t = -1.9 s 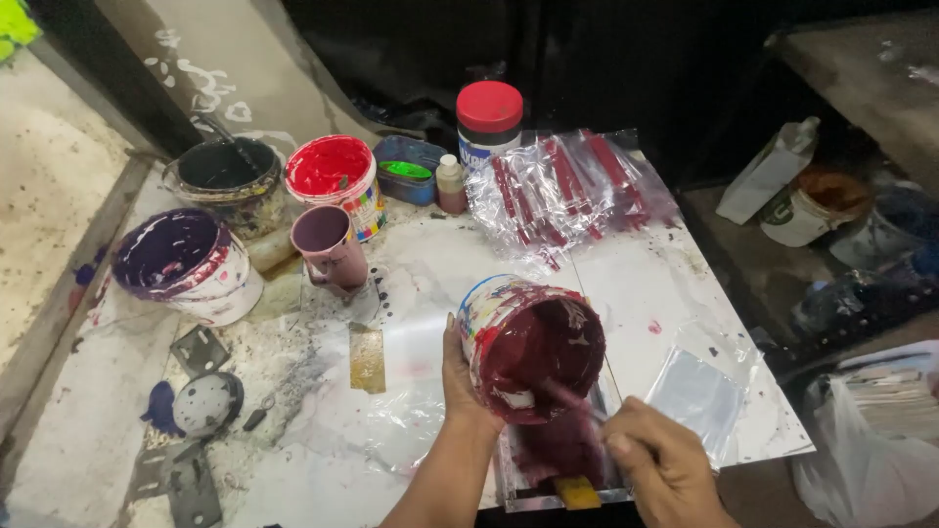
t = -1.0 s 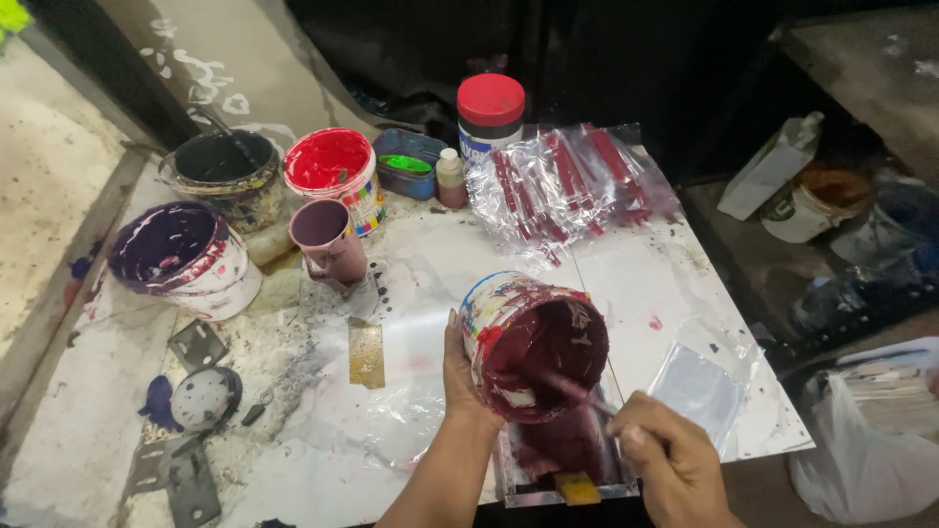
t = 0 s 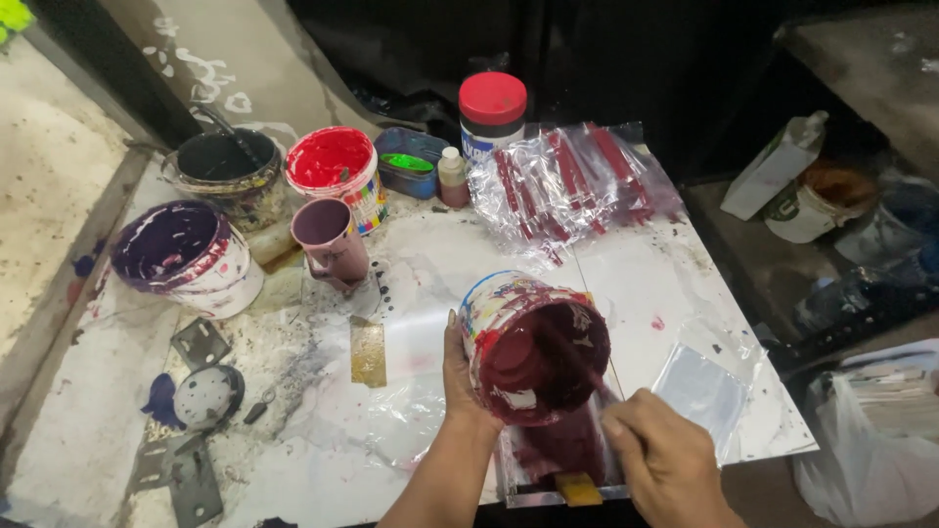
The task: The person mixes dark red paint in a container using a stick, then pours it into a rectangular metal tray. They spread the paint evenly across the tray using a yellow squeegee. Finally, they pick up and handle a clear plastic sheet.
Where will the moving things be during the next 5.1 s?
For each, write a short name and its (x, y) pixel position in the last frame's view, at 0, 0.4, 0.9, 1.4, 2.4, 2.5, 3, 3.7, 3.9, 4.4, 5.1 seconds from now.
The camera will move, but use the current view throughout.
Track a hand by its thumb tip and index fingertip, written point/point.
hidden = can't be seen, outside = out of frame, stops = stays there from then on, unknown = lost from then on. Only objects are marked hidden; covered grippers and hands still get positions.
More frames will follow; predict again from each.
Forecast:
paint-covered stirring stick: (599, 387) (585, 419) (604, 387) (590, 381) (593, 379) (597, 389) (580, 387) (586, 413) (574, 413) (586, 414) (608, 431)
right hand: (611, 421)/(601, 427) (599, 437)/(591, 453) (625, 417)/(604, 421) (588, 413)/(583, 396) (599, 411)/(583, 393) (593, 416)/(588, 408) (590, 416)/(567, 397) (593, 436)/(589, 438) (608, 442)/(579, 434) (620, 445)/(596, 433) (648, 466)/(645, 480)

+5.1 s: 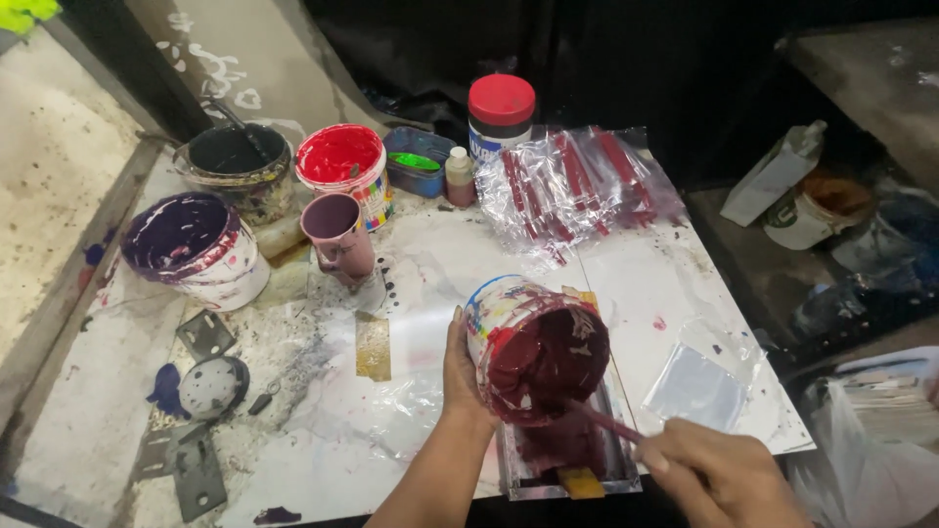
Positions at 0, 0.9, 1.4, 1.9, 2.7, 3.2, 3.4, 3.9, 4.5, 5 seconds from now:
paint-covered stirring stick: (613, 425) (597, 418) (580, 425) (601, 396) (576, 416) (609, 388) (579, 414) (609, 395) (591, 416) (592, 405)
right hand: (653, 459)/(649, 473) (625, 438)/(616, 449) (594, 449)/(578, 442) (605, 424)/(595, 407) (602, 443)/(582, 430) (631, 416)/(611, 407) (600, 436)/(583, 430) (625, 430)/(613, 416) (596, 436)/(586, 431) (630, 434)/(602, 424)

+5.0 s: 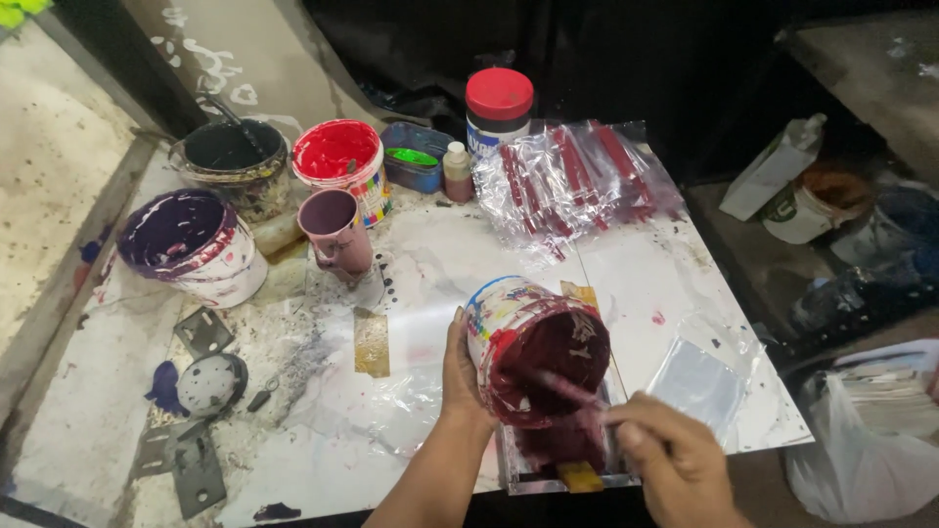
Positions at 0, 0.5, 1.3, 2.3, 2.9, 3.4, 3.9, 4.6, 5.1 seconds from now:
paint-covered stirring stick: (590, 400) (598, 399) (588, 407) (587, 408) (584, 417) (610, 385) (585, 416) (591, 407) (607, 406)
right hand: (628, 430)/(600, 419) (602, 422)/(593, 418) (622, 434)/(596, 426) (616, 427)/(587, 421) (608, 439)/(586, 433) (617, 415)/(606, 404) (622, 440)/(595, 439) (635, 431)/(609, 432) (610, 426)/(605, 428)

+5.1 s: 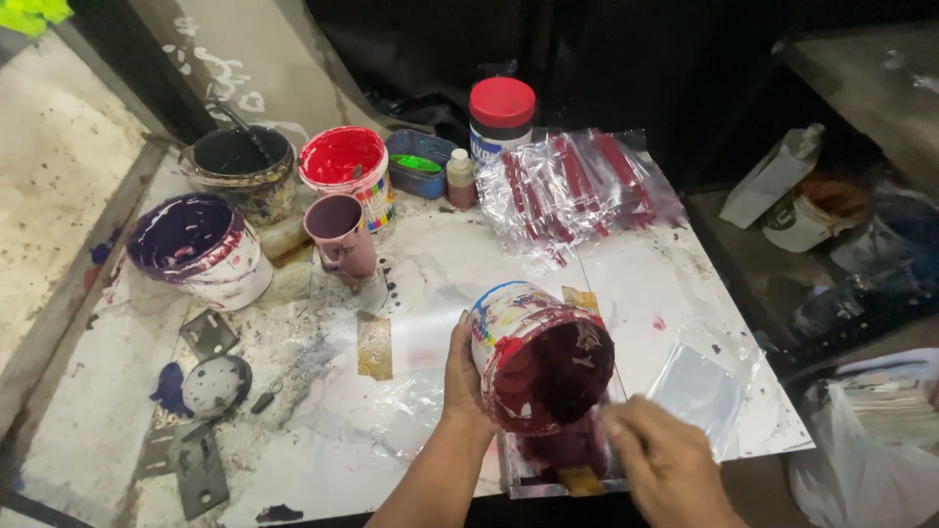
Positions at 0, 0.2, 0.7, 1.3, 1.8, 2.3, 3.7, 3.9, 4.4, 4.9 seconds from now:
paint-covered stirring stick: (606, 406) (602, 402) (610, 394) (569, 413) (577, 419) (594, 393) (601, 392) (601, 391) (602, 408) (600, 414)
right hand: (609, 426)/(604, 429) (630, 435)/(607, 429) (632, 438)/(617, 420) (574, 442)/(559, 423) (590, 443)/(573, 433) (605, 426)/(590, 411) (618, 417)/(601, 402) (621, 413)/(601, 400) (620, 421)/(602, 423) (615, 426)/(598, 426)

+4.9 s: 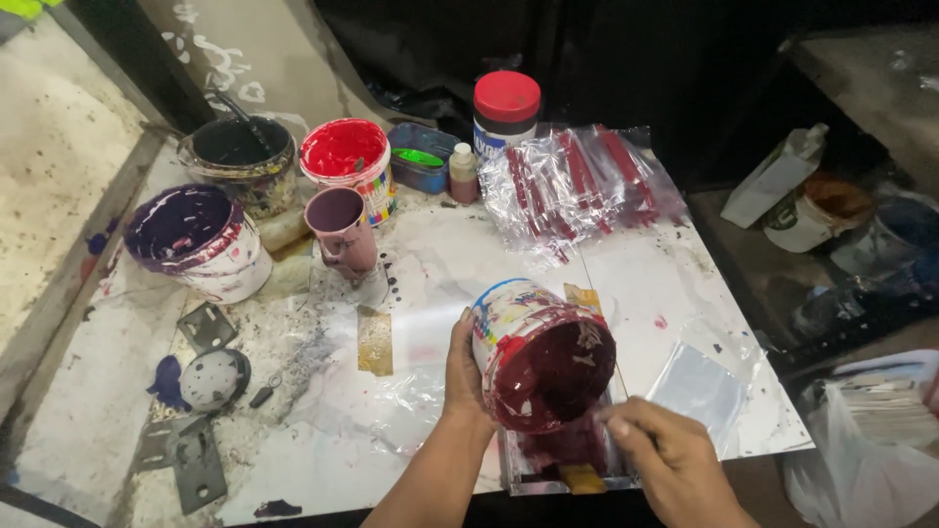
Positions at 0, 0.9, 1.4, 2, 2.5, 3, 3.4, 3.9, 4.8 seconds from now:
white tub of dark red paint: (543, 353) (543, 352) (545, 355) (544, 355) (544, 354) (543, 352) (545, 354) (541, 354) (503, 337)
paint-covered stirring stick: (603, 412) (609, 393) (612, 399) (608, 414) (612, 396) (611, 388) (617, 390) (611, 402) (593, 367)
left hand: (472, 311)/(514, 313) (471, 308)/(507, 310) (470, 309)/(510, 309) (472, 311)/(514, 311) (472, 310)/(513, 309) (471, 309)/(513, 310) (472, 311)/(515, 310) (468, 312)/(506, 315) (428, 309)/(473, 295)
right hand: (617, 424)/(600, 424) (627, 413)/(607, 408) (633, 416)/(615, 414) (627, 424)/(610, 430) (630, 415)/(613, 415) (647, 411)/(625, 409) (638, 412)/(623, 406) (657, 421)/(633, 423) (668, 390)/(646, 389)

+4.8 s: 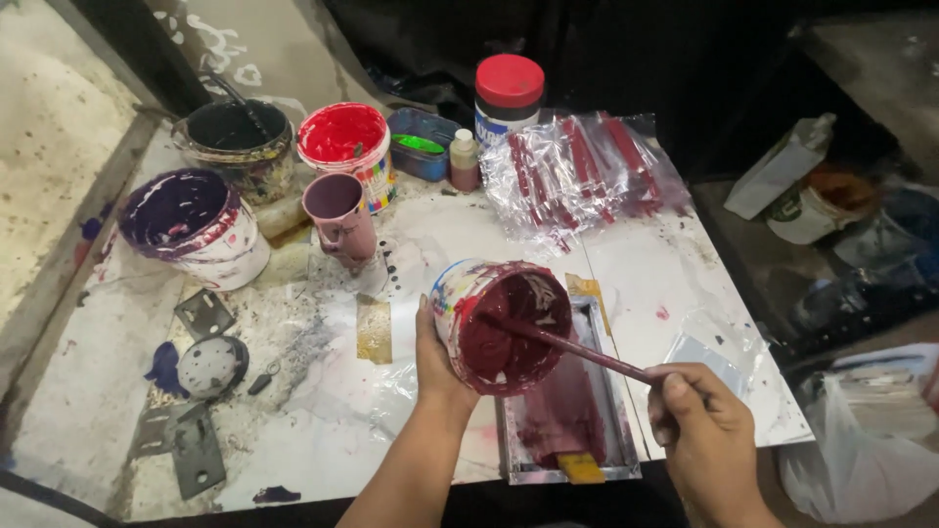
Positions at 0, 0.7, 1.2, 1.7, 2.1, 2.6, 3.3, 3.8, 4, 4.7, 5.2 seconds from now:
white tub of dark red paint: (502, 326) (499, 322) (501, 321) (501, 322) (501, 324) (497, 324) (460, 320) (456, 321) stops
paint-covered stirring stick: (593, 356) (600, 346) (597, 343) (586, 347) (596, 341) (619, 340) (610, 354) (603, 353) stops
left hand: (426, 297)/(472, 283) (423, 297)/(468, 280) (424, 296)/(466, 282) (425, 297)/(467, 282) (426, 296)/(467, 282) (421, 298)/(462, 284) (386, 308)/(424, 286) (381, 313)/(419, 290) stops
right hand: (669, 380)/(646, 379) (684, 365)/(664, 369) (683, 363)/(664, 367) (663, 366)/(646, 368) (679, 361)/(660, 362) (712, 364)/(693, 369) (653, 361)/(636, 369) (642, 357)/(628, 368) (633, 356)/(626, 368) (622, 359)/(616, 367) (630, 359)/(624, 368)

